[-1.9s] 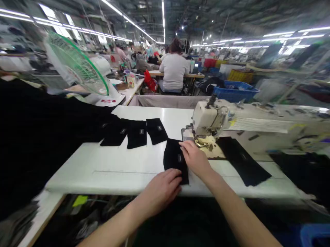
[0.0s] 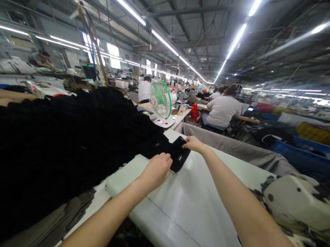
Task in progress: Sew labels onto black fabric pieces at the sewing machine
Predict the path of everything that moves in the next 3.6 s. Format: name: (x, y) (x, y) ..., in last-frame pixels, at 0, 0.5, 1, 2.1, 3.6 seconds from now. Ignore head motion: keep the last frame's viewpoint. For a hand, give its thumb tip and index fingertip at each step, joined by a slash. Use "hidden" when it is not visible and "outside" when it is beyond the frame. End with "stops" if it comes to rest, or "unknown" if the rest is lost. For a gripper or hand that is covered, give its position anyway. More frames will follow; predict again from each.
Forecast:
stack of black labeled fabric pieces: (177, 154) (169, 156) (155, 149) (198, 242) outside
left hand: (167, 171)/(170, 170) (154, 164)/(156, 163) (141, 160)/(148, 154) (195, 233)/(195, 218) outside/(216, 233)
right hand: (181, 148)/(183, 146) (171, 141)/(173, 141) (161, 138)/(163, 137) (218, 227)/(214, 225) outside

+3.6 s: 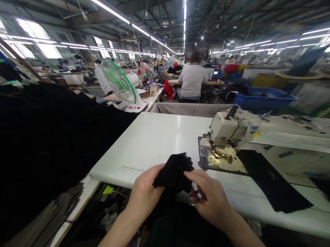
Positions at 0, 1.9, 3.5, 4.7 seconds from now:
stack of black labeled fabric pieces: (174, 177) (142, 191) hidden hidden
small metal thread snips: (197, 194) (173, 153) hidden (190, 189)
left hand: (159, 178)/(167, 165) (115, 207)/(127, 188) unknown
right hand: (196, 190)/(184, 175) (161, 158)/(160, 154) unknown

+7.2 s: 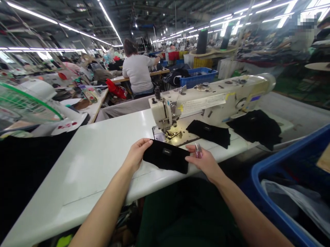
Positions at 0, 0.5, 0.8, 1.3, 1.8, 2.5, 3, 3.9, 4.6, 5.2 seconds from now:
black fabric piece with label: (166, 156) (164, 155) (161, 163) (164, 159) (164, 158) (164, 158) (161, 148) (159, 141) (155, 131) (151, 127)
small metal thread snips: (198, 150) (197, 149) (185, 171) hidden hidden hidden (182, 177) (178, 161) (179, 160) (193, 151)
left hand: (154, 141)/(152, 143) (151, 139)/(149, 141) (161, 138)/(160, 142) (163, 140)/(166, 139) (164, 138)/(166, 138) (163, 138)/(167, 137) (169, 160)/(174, 158) (171, 161)/(174, 156) (166, 146)/(168, 143) (164, 138)/(166, 137)
right hand: (185, 157)/(186, 147) (185, 153)/(187, 156) (177, 172)/(177, 171) (182, 171)/(175, 169) (181, 170)/(176, 170) (183, 170)/(176, 170) (186, 174)/(176, 168) (180, 160)/(172, 156) (182, 160)/(174, 153) (193, 149)/(186, 144)

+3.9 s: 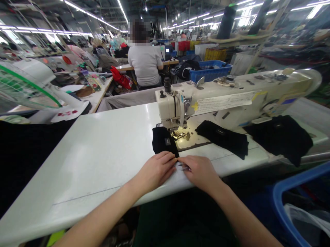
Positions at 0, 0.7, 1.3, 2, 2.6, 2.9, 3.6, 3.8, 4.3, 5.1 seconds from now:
black fabric piece with label: (164, 142) (159, 130) (155, 124) (145, 127) (131, 133) stops
black fabric piece with label: (223, 139) (223, 139) (223, 139) (219, 139) (172, 170) (168, 166) (168, 167) (168, 167) (168, 161) (168, 160)
small metal thread snips: (184, 167) (185, 165) (202, 158) (246, 142) (214, 158) (200, 165) (194, 183) (193, 183) (190, 183) (187, 183)
left hand: (176, 168)/(179, 162) (171, 148)/(174, 145) (169, 139)/(172, 137) (155, 142)/(158, 136) (167, 156)/(168, 154) (158, 148)/(160, 144) (170, 140)/(169, 139) (171, 140)/(169, 140) (169, 139)/(172, 138) (168, 139)/(172, 137)
right hand: (186, 167)/(177, 160) (189, 166)/(179, 157) (203, 156)/(195, 149) (236, 133)/(233, 132) (181, 172)/(178, 165) (189, 166)/(188, 165) (181, 184)/(181, 181) (186, 185)/(178, 180) (187, 180)/(181, 178) (188, 180)/(181, 178)

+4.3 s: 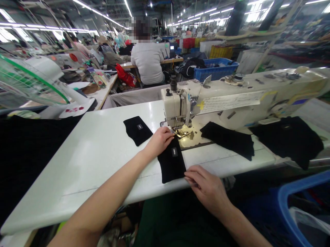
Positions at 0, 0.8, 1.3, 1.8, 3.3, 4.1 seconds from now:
black fabric piece with label: (172, 159) (172, 158) (171, 150) (167, 138) (158, 121) (125, 133)
black fabric piece with label: (228, 140) (228, 140) (228, 140) (228, 140) (226, 135) (190, 165)
small metal thread snips: (194, 181) (190, 181) (192, 184) (186, 162) hidden hidden
left hand: (173, 137)/(175, 137) (172, 137)/(176, 135) (179, 183)/(185, 174) (177, 163)/(181, 157) (169, 140)/(172, 133) (184, 153)/(186, 154)
right hand: (190, 178)/(184, 176) (191, 178)/(184, 176) (194, 181)/(183, 173) (187, 161)/(180, 157) (222, 142)/(219, 143) (212, 154)/(207, 150)

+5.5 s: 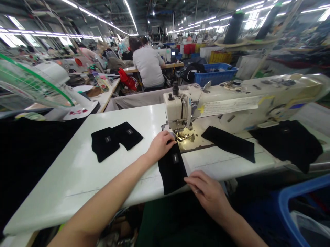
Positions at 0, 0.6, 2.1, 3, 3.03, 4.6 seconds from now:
black fabric piece with label: (172, 167) (173, 161) (171, 146) (165, 127) (165, 126) (134, 135)
small metal thread snips: hidden (195, 185) (189, 176) (183, 154) (183, 154) hidden
left hand: (175, 142)/(174, 142) (175, 138)/(176, 139) (182, 175)/(185, 169) (175, 145)/(177, 142) (175, 144)/(177, 141) (186, 162)/(185, 140)
right hand: (193, 184)/(184, 181) (194, 181)/(186, 178) (191, 174)/(182, 166) (185, 154)/(179, 148) (185, 154)/(179, 149) unknown

